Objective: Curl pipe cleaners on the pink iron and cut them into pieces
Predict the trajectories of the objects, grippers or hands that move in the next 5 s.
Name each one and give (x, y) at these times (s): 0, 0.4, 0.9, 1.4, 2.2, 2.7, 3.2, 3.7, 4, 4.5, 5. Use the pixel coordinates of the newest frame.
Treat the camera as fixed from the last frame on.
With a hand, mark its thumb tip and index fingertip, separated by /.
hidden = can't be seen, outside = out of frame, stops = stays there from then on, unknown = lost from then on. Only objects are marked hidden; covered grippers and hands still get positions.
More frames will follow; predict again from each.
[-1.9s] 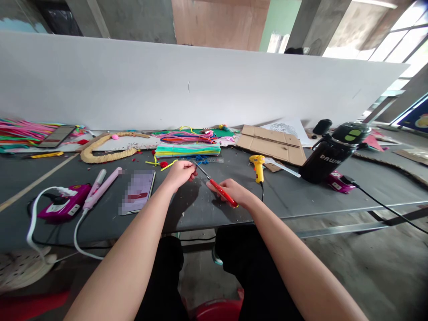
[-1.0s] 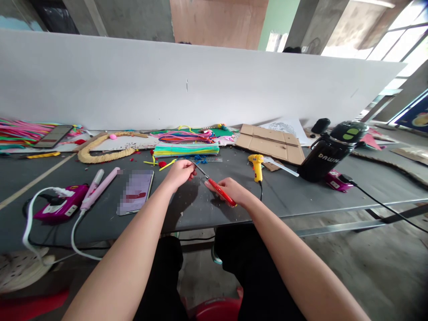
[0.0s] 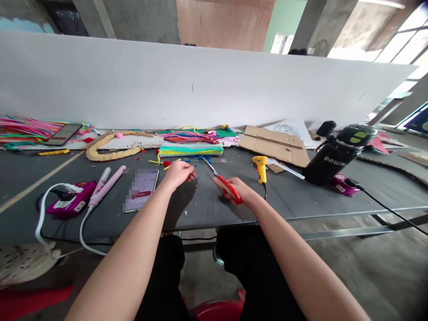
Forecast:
scissors with red and yellow handles: (221, 179) (220, 180) (226, 181) (229, 174) (233, 174) (231, 180) stops
left hand: (197, 168)/(195, 173) (196, 168)/(195, 171) (179, 158)/(180, 165) (186, 174)/(188, 178) (189, 188)/(191, 188) (188, 190)/(191, 190) (190, 191)/(193, 192) (187, 191)/(190, 191) (188, 189)/(191, 190) (199, 191)/(199, 188) (199, 193)/(197, 179)
right hand: (213, 180)/(226, 193) (214, 182)/(224, 194) (223, 186)/(235, 191) (231, 183)/(238, 184) (231, 182)/(239, 182) (235, 185)/(237, 180) (215, 162)/(215, 158) (207, 162)/(208, 160) (205, 161)/(208, 162) (194, 183)/(198, 187) (198, 184)/(200, 187)

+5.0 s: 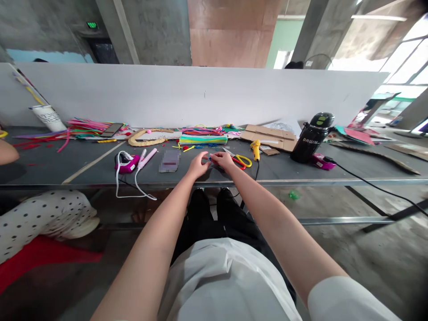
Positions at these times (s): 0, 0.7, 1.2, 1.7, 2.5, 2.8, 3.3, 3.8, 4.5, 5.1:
scissors with red and yellow handles: (237, 159) (237, 159) (237, 159) (237, 159) (237, 159) (237, 159) (237, 159) (237, 159) (231, 153) (227, 148)
short blue pipe cleaner piece: (209, 158) (210, 159) (210, 150) (212, 149) (215, 146) (215, 146) (217, 145) (218, 145) (209, 139) (201, 137)
left hand: (210, 162)/(208, 155) (207, 160)/(210, 157) (208, 153)/(211, 151) (195, 154)/(197, 155) (215, 146)/(215, 150) (215, 145)/(214, 150) (217, 144)/(216, 150) (216, 143)/(215, 149) (208, 137)/(209, 143) (199, 136)/(198, 141)
right hand: (209, 155)/(210, 159) (212, 154)/(214, 158) (221, 150)/(223, 154) (227, 153)/(229, 158) (215, 142)/(216, 147) (217, 144)/(218, 148) (218, 142)/(219, 148) (219, 142)/(221, 148) (236, 155)/(237, 154) (230, 152)/(232, 149)

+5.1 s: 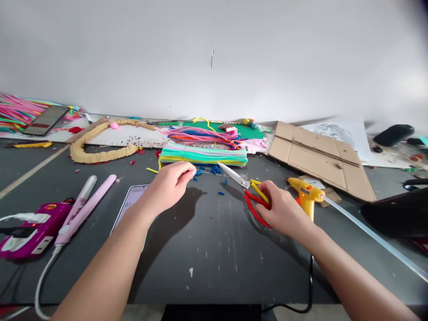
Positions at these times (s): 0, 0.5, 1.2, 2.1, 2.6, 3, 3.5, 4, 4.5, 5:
scissors with red and yellow handles: (249, 188) (243, 206) (239, 211) stops
right hand: (256, 202)/(258, 194) (240, 221)/(250, 214) (236, 228)/(244, 221) (236, 225)/(242, 220) (238, 225)/(245, 222) stops

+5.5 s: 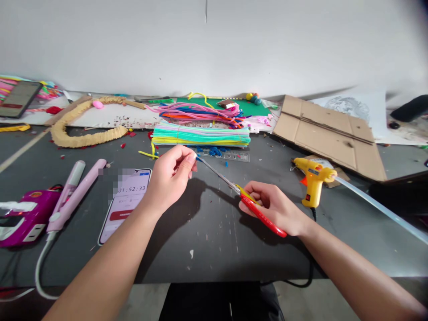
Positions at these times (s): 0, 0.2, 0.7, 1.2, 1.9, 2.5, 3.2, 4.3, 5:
short blue pipe cleaner piece: (199, 158) (199, 157) (200, 159) (200, 158) (198, 155) (197, 153) (216, 158) (204, 149) (210, 151)
left hand: (197, 157)/(196, 164) (198, 157)/(196, 164) (198, 157)/(197, 164) (198, 156)/(197, 164) (196, 154)/(194, 163) (195, 151)/(196, 155) (216, 157)/(216, 165) (205, 150)/(203, 159) (215, 157)/(213, 166)
right hand: (240, 211)/(250, 207) (240, 211)/(249, 207) (243, 211)/(250, 206) (242, 210)/(248, 206) (243, 203)/(251, 202) (240, 203)/(248, 200) (238, 198)/(243, 196) stops

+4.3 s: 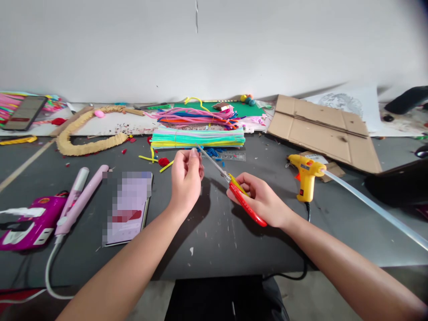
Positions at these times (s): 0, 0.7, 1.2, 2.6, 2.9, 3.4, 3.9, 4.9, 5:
scissors with red and yellow handles: (233, 185) (234, 183) (235, 183) (247, 164) (247, 164) (252, 160) (246, 170) (237, 189) (237, 189)
short blue pipe cleaner piece: (199, 151) (204, 152) (204, 153) (231, 189) (230, 185) (233, 180) (206, 163) (191, 160) (191, 160)
left hand: (199, 151)/(198, 160) (208, 157)/(208, 166) (208, 158)/(207, 168) (232, 191)/(222, 199) (229, 181)/(223, 190) (232, 180)/(228, 184) (206, 163)/(202, 167) (189, 162)/(185, 166) (189, 161)/(185, 165)
right hand: (228, 197)/(236, 194) (230, 197)/(237, 194) (231, 197)/(237, 195) (235, 186)/(242, 178) (235, 186)/(243, 176) (238, 181)/(246, 172) (242, 183)/(247, 181) (236, 207)/(241, 202) (237, 207)/(241, 201)

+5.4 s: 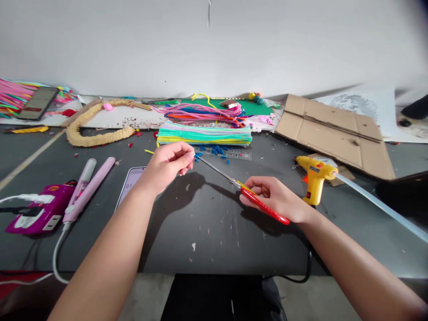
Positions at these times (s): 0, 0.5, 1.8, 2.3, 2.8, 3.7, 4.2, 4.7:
scissors with red and yellow handles: (242, 188) (242, 187) (242, 186) (242, 184) (242, 184) (248, 181) stops
short blue pipe cleaner piece: (197, 156) (197, 155) (200, 153) (202, 150) stops
left hand: (196, 156)/(193, 158) (196, 156)/(192, 158) (199, 154)/(197, 156) (202, 154)/(200, 155) (203, 153)/(200, 154) stops
right hand: (241, 205)/(245, 200) (241, 204)/(246, 200) (241, 202)/(246, 198) (242, 199)/(250, 197) (242, 198)/(249, 197) (245, 194)/(253, 194) (249, 193)/(253, 196) (249, 196)/(252, 197)

